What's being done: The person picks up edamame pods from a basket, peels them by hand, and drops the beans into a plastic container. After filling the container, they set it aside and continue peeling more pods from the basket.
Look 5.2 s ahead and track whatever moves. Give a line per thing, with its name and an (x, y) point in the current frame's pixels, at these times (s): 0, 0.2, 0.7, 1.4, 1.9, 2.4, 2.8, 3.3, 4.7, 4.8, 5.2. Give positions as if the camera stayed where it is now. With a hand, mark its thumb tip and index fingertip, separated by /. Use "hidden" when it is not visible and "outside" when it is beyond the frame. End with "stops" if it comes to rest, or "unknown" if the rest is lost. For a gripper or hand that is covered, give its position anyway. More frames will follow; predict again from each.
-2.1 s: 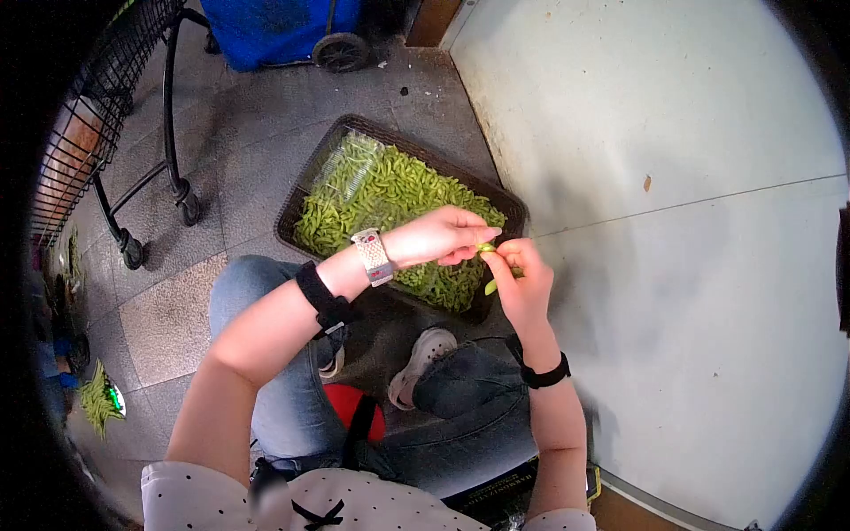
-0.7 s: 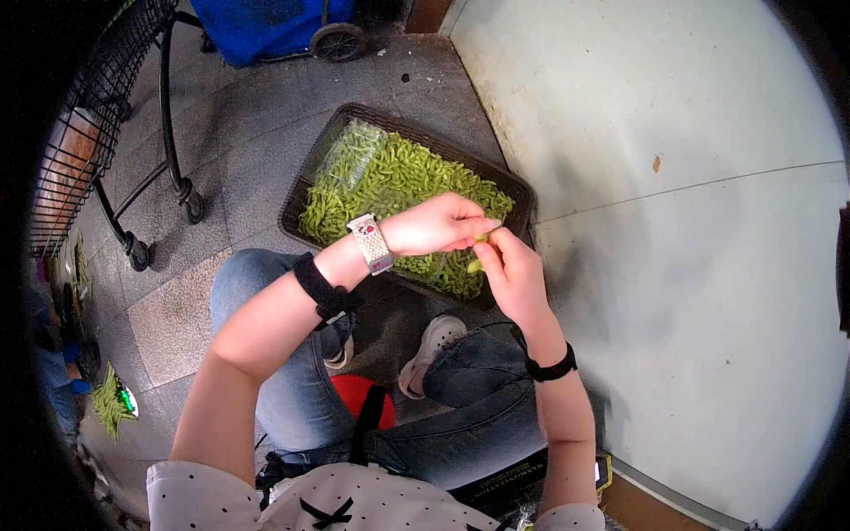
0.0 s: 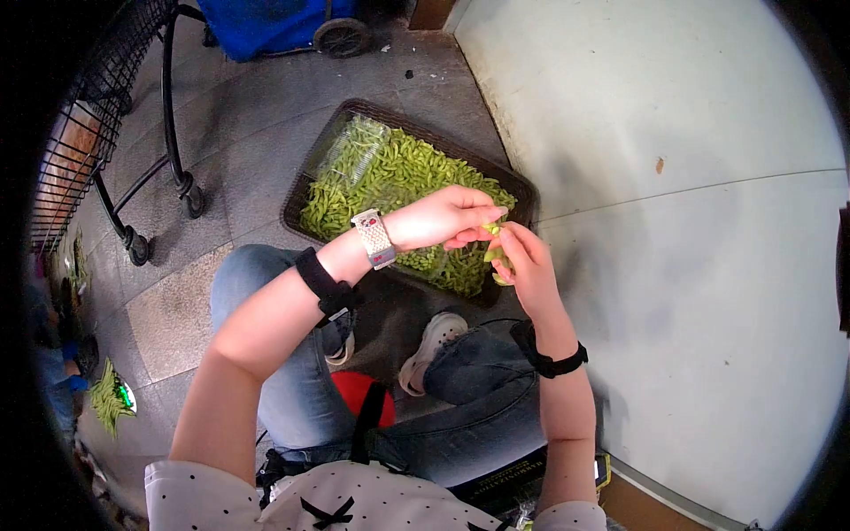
handful of green edamame pods: (493, 231) (486, 236) (456, 238) (427, 202) (430, 200) (431, 202) (437, 201) (441, 205) (449, 198) (453, 198) (468, 204)
left hand: (502, 213)/(490, 235) (498, 217)/(484, 237) (473, 216)/(459, 239) (432, 181)/(422, 203) (427, 183)/(411, 197) (431, 189)/(419, 200) (436, 191)/(429, 201) (435, 200)/(428, 209) (443, 179)/(446, 196) (448, 181)/(450, 200) (460, 200)/(457, 195)
right hand: (499, 235)/(487, 240) (491, 232)/(481, 239) (458, 235)/(455, 238) (435, 200)/(426, 206) (433, 215)/(429, 212) (425, 213)/(425, 222) (444, 201)/(448, 212) (447, 201)/(440, 206) (455, 202)/(454, 207) (459, 199)/(457, 206) (468, 202)/(467, 206)

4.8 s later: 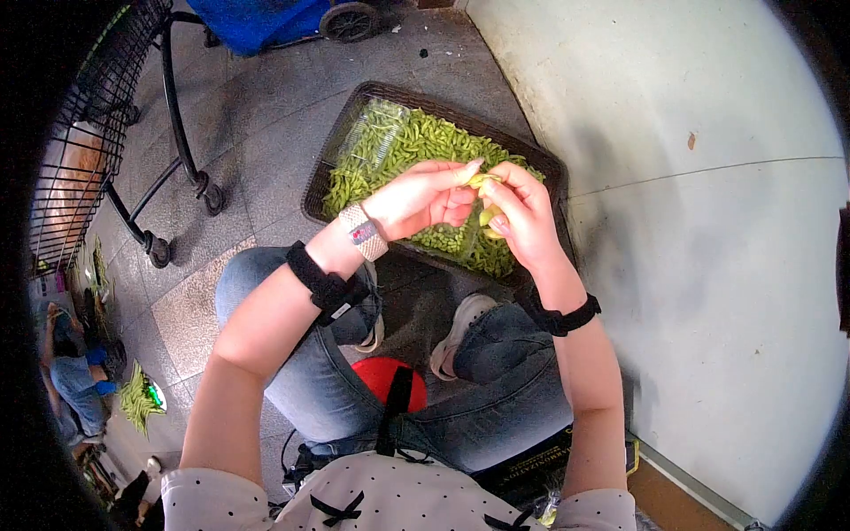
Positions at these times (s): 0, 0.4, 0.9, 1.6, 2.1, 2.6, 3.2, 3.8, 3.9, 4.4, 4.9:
handful of green edamame pods: (481, 182) (498, 187) (482, 186) (470, 190) (510, 201) (494, 206) (501, 198) (516, 190) (511, 189) stops
left hand: (474, 163)/(478, 184) (489, 183)/(485, 177) (482, 165)/(476, 187) (471, 177)/(454, 204) (458, 174)/(463, 174) (492, 200)/(483, 216) (503, 184)/(492, 205) (508, 181)/(499, 192) (505, 182)/(496, 190) (506, 171)/(506, 197) (503, 181)/(490, 195)
right hand: (487, 182)/(486, 190) (497, 185)/(496, 190) (485, 192)/(485, 199) (467, 196)/(471, 200) (520, 192)/(524, 190) (498, 198)/(492, 195) (510, 190)/(502, 202) (521, 174)/(516, 193) (516, 176)/(509, 193) (523, 186)/(528, 180) (505, 203)/(511, 199)

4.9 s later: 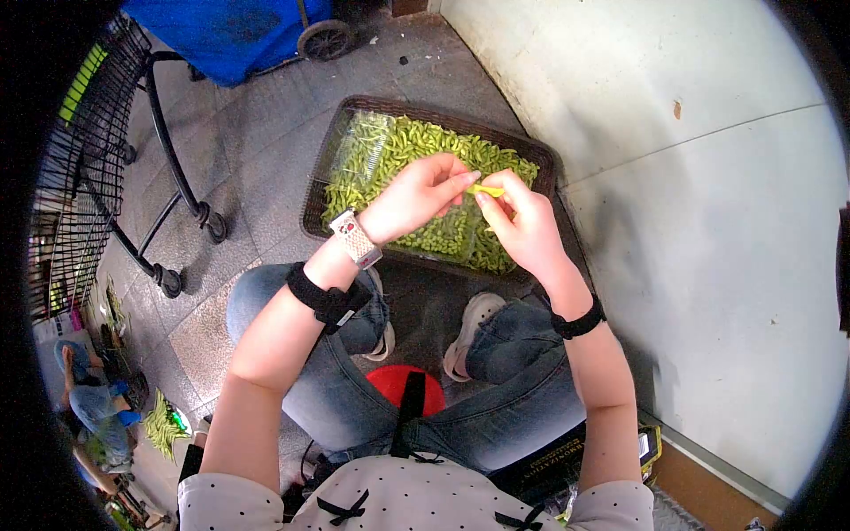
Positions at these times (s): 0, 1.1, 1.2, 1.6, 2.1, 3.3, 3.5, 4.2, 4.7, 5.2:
left hand: (474, 176)/(465, 192) (467, 164)/(473, 186) (466, 159)/(473, 181) (468, 158)/(472, 183) (485, 175)/(475, 193) (465, 153)/(467, 168) (461, 149)/(469, 161) (483, 173)/(475, 193) (486, 188)/(484, 207) (488, 191)/(494, 182)
right hand: (480, 199)/(487, 194) (485, 201)/(487, 183) (485, 198)/(489, 180) (476, 200)/(484, 190) (490, 191)/(484, 197) (481, 201)/(482, 202) (488, 196)/(490, 196) (481, 196)/(489, 198) (483, 206)/(495, 208) (499, 204)/(513, 208)

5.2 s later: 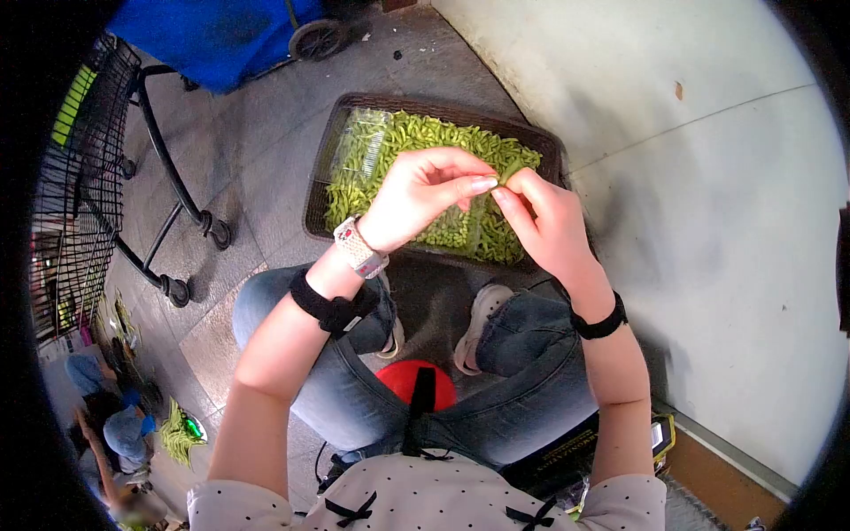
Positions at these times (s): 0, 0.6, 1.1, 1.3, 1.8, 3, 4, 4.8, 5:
handful of green edamame pods: (498, 185) (492, 192) (492, 187) (488, 192) (489, 215) (489, 218) (492, 187) (490, 195) (489, 200)
left hand: (485, 184)/(491, 174) (486, 169)/(485, 195) (487, 168)/(473, 191) (483, 171)/(471, 193) (482, 174)/(490, 193) (489, 198)/(479, 204) (479, 173)/(482, 170) (486, 176)/(480, 181) (484, 180)/(484, 185)
right hand: (498, 197)/(513, 200) (484, 203)/(501, 186) (490, 195)/(509, 200) (490, 198)/(504, 200) (505, 208)/(508, 201) (500, 219)/(513, 213) (503, 184)/(504, 191) (493, 187)/(493, 203) (489, 187)/(488, 201)

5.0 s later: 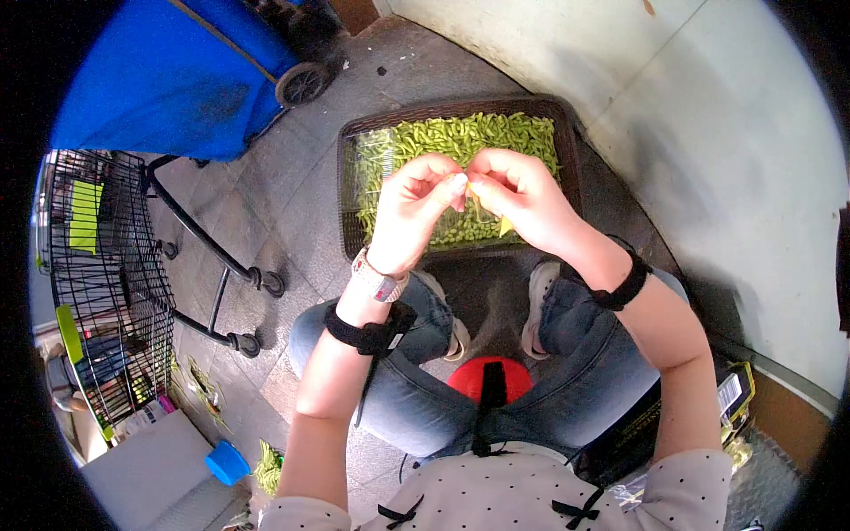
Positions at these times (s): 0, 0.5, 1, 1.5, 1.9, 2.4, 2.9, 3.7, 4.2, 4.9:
handful of green edamame pods: (473, 194) (475, 201) (476, 216) (483, 213) (483, 211) (474, 190) (505, 159) (487, 180) (479, 175) (468, 176)
left hand: (457, 177)/(464, 180) (471, 187)/(465, 192) (472, 186)/(465, 197) (473, 184)/(466, 194) (471, 168)/(476, 183) (462, 169)/(472, 174) (447, 174)/(444, 164) (494, 196)/(488, 191) (482, 186)/(476, 184) (485, 191)/(482, 177)
right hand: (470, 181)/(475, 195) (478, 193)/(484, 198) (478, 187)/(481, 207) (480, 188)/(486, 202) (481, 187)/(492, 188) (478, 177)/(487, 184) (508, 160)/(514, 167) (500, 168)/(499, 173) (495, 177)/(497, 190) (483, 188)/(481, 198)

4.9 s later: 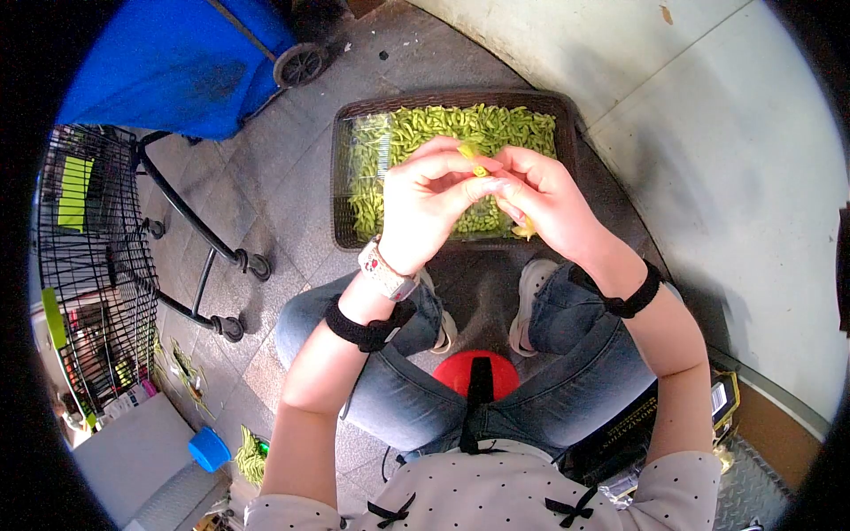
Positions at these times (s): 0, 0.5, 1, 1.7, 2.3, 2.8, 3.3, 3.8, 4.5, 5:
handful of green edamame pods: (477, 165) (475, 179) (481, 174) (508, 203) (495, 178) (498, 172) (506, 168) (432, 132) (477, 163) (495, 195)
left hand: (493, 182)/(491, 167) (485, 177)/(475, 170) (491, 186)/(473, 178) (511, 210)/(513, 202) (507, 180)/(493, 158) (500, 184)/(493, 155) (490, 176)/(485, 167) (422, 128)/(437, 120) (458, 155)/(471, 154) (479, 181)/(498, 181)
right hand: (491, 179)/(488, 189) (500, 169)/(499, 175) (499, 188)/(501, 187) (508, 174)/(507, 169) (510, 157)/(511, 162) (508, 154)/(505, 175) (511, 155)/(518, 175) (474, 202)/(481, 203) (489, 190)/(491, 155) (492, 200)/(506, 192)

